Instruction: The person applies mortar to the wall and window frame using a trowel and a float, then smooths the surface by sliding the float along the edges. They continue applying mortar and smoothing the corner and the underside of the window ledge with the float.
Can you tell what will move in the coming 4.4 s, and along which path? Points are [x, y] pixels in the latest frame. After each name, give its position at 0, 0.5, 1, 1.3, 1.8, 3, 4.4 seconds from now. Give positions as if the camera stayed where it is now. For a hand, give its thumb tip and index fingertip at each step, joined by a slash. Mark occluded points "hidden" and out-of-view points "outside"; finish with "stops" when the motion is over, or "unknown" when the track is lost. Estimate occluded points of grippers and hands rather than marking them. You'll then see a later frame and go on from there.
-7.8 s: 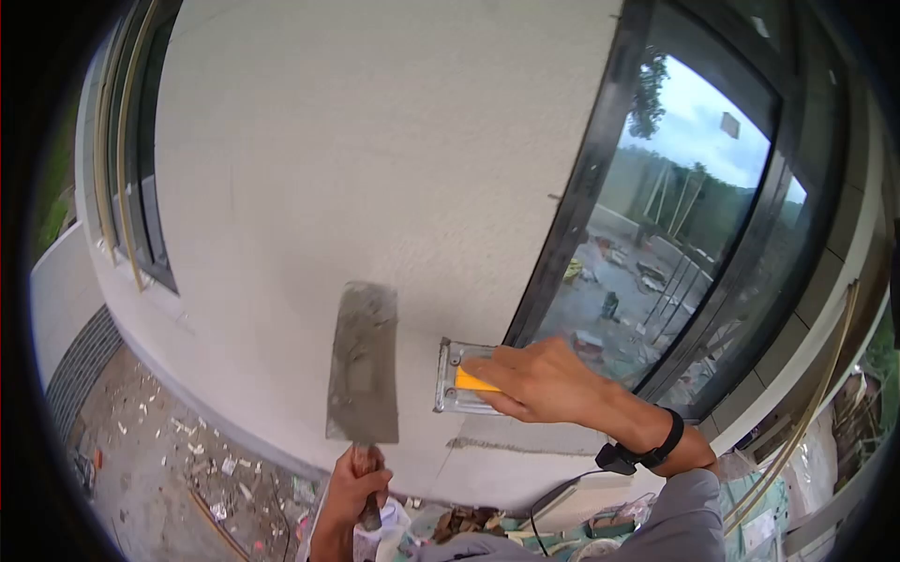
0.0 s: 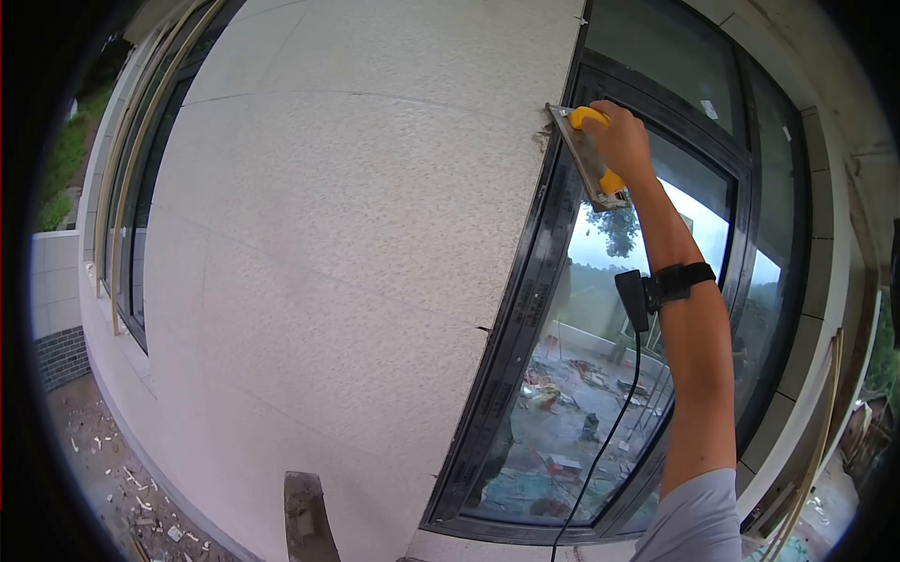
steel trowel with wooden handle: hidden hidden hidden [326, 510] [342, 489] [283, 527] [303, 532]
float with yellow handle: hidden hidden hidden [448, 443] [396, 495] [576, 199] [554, 285]

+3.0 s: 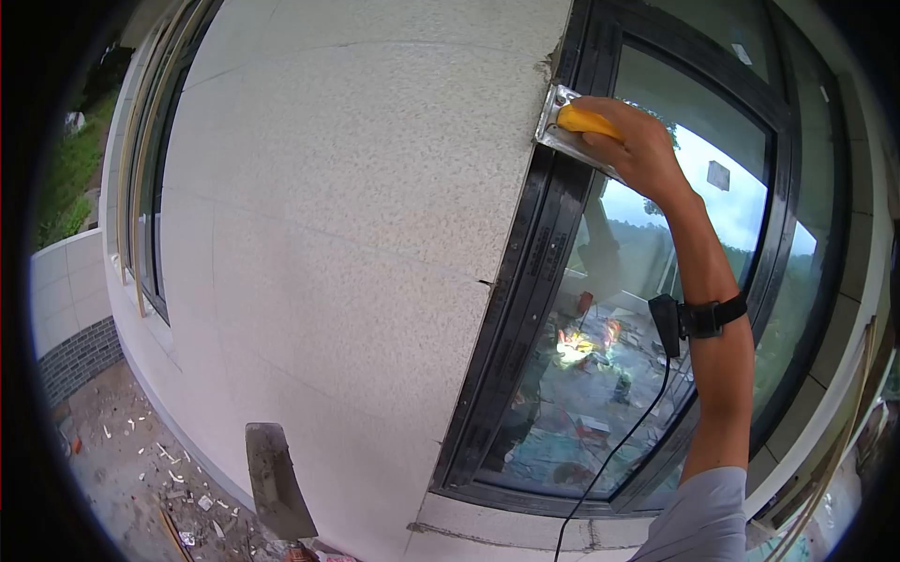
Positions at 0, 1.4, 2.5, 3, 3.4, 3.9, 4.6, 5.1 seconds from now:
steel trowel with wooden handle: [278, 489] [296, 494] [300, 497] [298, 500] [297, 500] [293, 502] [287, 507] [296, 500]
float with yellow handle: [582, 126] [560, 227] [543, 304] [530, 326] [515, 317] [511, 309] [507, 313] [559, 337]
right hand: [591, 136]/[582, 104] [567, 237]/[557, 211] [546, 320]/[533, 297] [534, 341]/[515, 322] [512, 334]/[493, 316] [507, 330]/[489, 303] [509, 324]/[482, 305] [566, 354]/[531, 341]

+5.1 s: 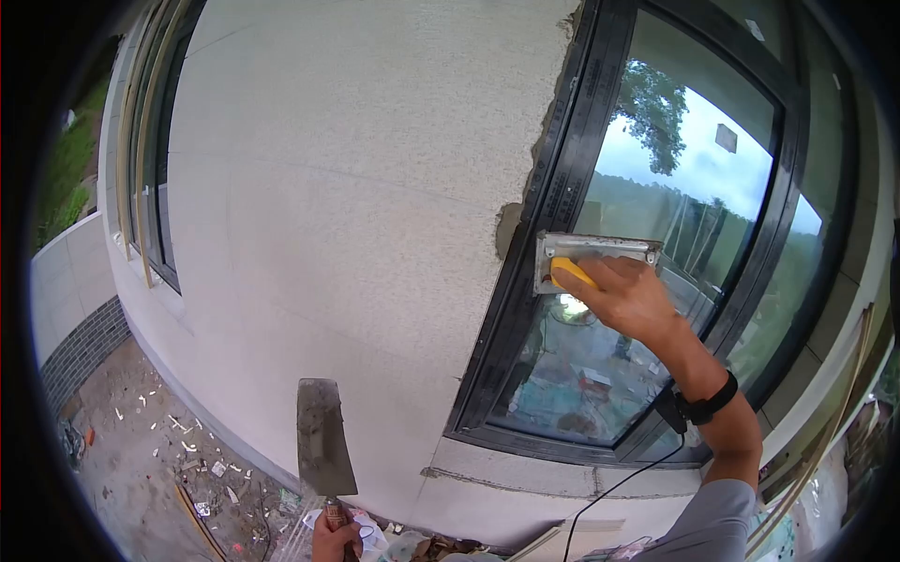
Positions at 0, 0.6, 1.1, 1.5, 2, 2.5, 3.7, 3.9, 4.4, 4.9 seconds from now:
steel trowel with wooden handle: [325, 445] [322, 447] [324, 447] [375, 441] [420, 451] [400, 447] [427, 395] [451, 412] [415, 408] [425, 428]
float with yellow handle: [585, 268] [577, 149] [649, 21] [553, 353] [489, 432] [513, 450] [502, 441] [526, 435] [525, 393] [486, 440]
left hand: [354, 523]/[350, 525] [355, 523]/[350, 523] [356, 525]/[353, 526] [406, 525]/[400, 525] [460, 531]/[453, 525] [442, 529]/[432, 519] [435, 485]/[419, 471] [427, 490]/[412, 470] [430, 493]/[419, 488] [447, 514]/[440, 506]
right hand: [590, 285]/[562, 271] [570, 170]/[549, 143] [641, 22]/outside [557, 363]/[567, 328] [493, 444]/[494, 416] [515, 444]/[507, 430] [507, 481]/[495, 482] [520, 478]/[520, 465] [562, 430]/[556, 370] [519, 437]/[499, 409]

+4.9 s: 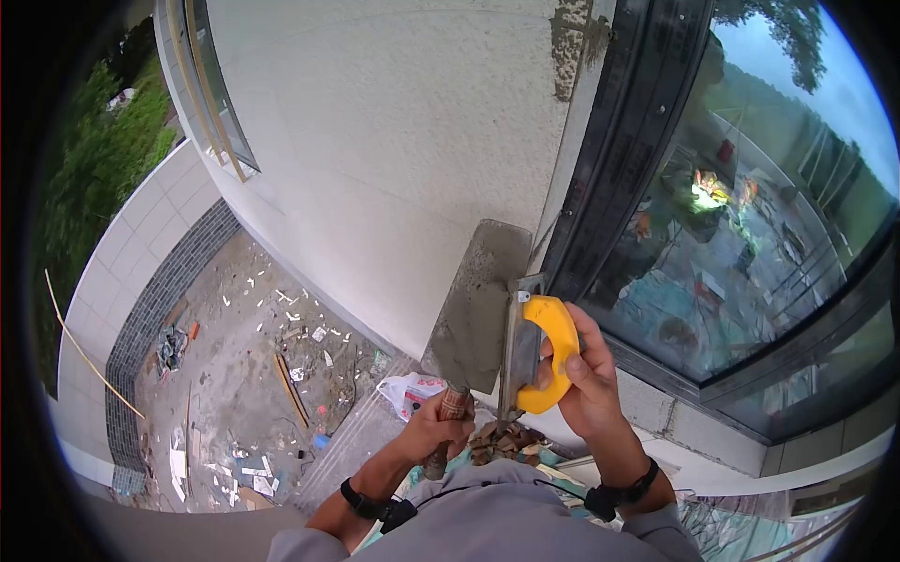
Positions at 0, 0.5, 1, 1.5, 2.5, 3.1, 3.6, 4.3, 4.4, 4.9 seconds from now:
steel trowel with wooden handle: [475, 315] [483, 313] [465, 325] [397, 336] [423, 334] [425, 334] [428, 335] [434, 336] stops
float with yellow handle: [534, 351] [575, 325] [656, 213] [629, 128] [616, 179] [610, 174] [597, 209] [570, 242] [570, 250] [560, 277]
left hand: [471, 428]/[468, 414] [462, 419]/[451, 408] [448, 428]/[441, 424] [412, 433]/[399, 423] [425, 434]/[413, 425] unknown
right hand: [575, 360]/[566, 310] [585, 392]/[597, 326] [664, 254]/[685, 188] [637, 145]/[658, 103] [621, 209]/[642, 159] [614, 200]/[635, 155] [602, 236]/[620, 192] [580, 276]/[593, 233] [577, 277]/[592, 238] [567, 298]/[578, 265]

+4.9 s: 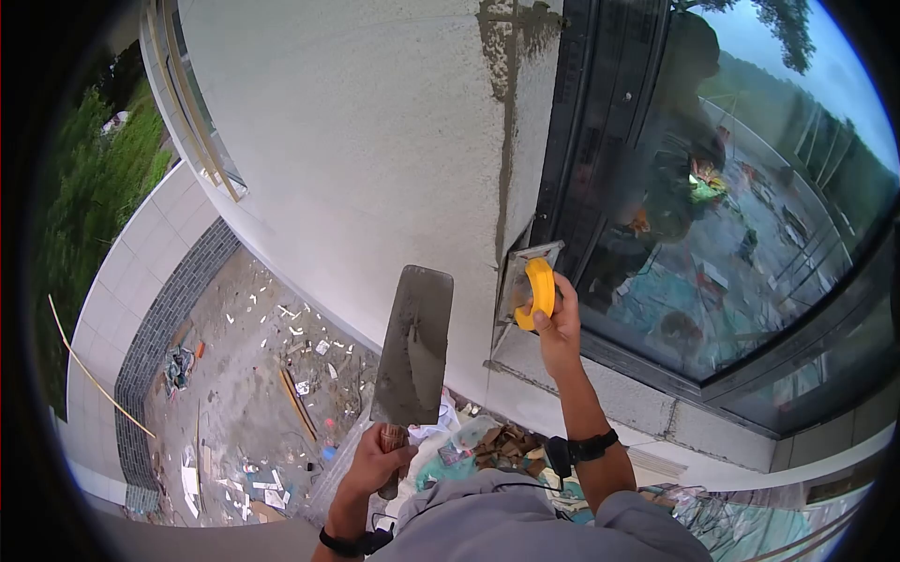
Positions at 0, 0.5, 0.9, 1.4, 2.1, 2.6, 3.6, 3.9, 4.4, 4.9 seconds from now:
steel trowel with wooden handle: [413, 354] [407, 355] [409, 355] [396, 360] [438, 369] [434, 405] [378, 387] [388, 384] [401, 388] [406, 389]
float with yellow handle: [532, 288] [528, 305] [565, 256] [519, 278] [511, 370] [531, 366] [538, 309] [515, 325] [487, 375] [460, 436]
left hand: [415, 449]/[402, 440] [415, 450]/[402, 441] [417, 451]/[406, 438] [406, 451]/[396, 441] [430, 455]/[423, 444] [399, 471]/[395, 459] [377, 464]/[370, 454] [381, 460]/[375, 449] [386, 460]/[383, 451] [386, 455]/[384, 449]
right hand: [538, 310]/[551, 274] [537, 323]/[549, 291] [578, 278]/[597, 223] [516, 304]/[540, 257] [521, 410]/[523, 365] [520, 391]/[541, 364] [534, 322]/[542, 313] [515, 335]/[523, 325] [509, 375]/[501, 371] [464, 438]/[471, 428]

